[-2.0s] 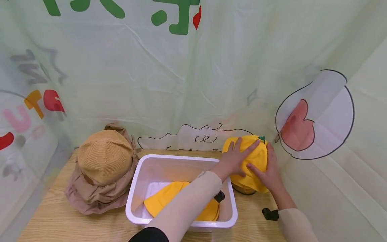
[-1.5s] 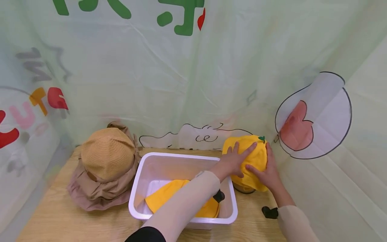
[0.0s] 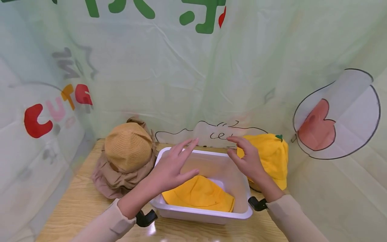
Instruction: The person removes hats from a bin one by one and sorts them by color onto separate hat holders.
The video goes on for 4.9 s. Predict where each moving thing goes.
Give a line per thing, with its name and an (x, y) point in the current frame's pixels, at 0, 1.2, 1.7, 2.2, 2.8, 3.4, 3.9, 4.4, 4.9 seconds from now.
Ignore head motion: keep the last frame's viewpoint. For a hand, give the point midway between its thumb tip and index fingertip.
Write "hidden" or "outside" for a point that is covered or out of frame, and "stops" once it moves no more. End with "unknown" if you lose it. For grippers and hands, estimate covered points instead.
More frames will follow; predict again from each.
yellow bucket hat: (198, 194) (198, 194) (198, 194) (198, 194) (194, 194) (195, 193) (197, 190) (200, 177) (209, 163)
left hand: (207, 155) (176, 188) stops
right hand: (236, 145) (205, 169) (205, 176) (209, 179) (212, 184) (208, 180) (210, 177) (220, 164) (232, 151)

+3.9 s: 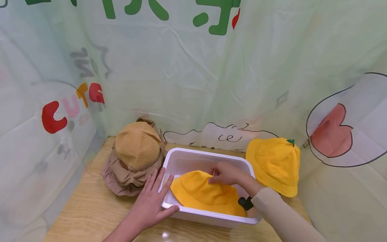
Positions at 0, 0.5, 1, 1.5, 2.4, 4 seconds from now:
yellow bucket hat: (207, 192) (212, 180) (224, 166) (238, 160) (269, 156) (353, 172)
right hand: (218, 179) (228, 167) (242, 154) (259, 145) (300, 141) outside

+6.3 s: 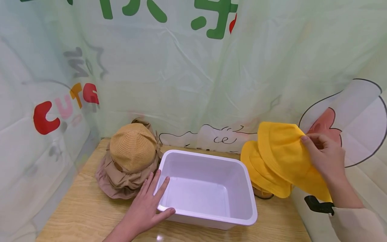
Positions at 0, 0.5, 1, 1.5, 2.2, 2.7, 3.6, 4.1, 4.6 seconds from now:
yellow bucket hat: (290, 156) (281, 158) (276, 160) (278, 158) (274, 161) stops
right hand: (313, 138) (300, 139) (293, 139) (302, 137) (300, 139) (307, 148) (294, 157) (293, 161) (289, 159)

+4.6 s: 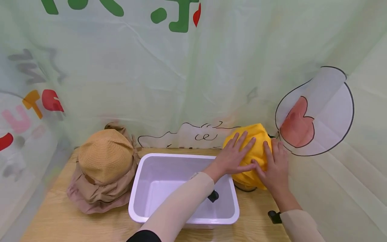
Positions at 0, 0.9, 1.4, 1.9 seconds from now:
right hand: (267, 152) (266, 150) (267, 154) (264, 161)

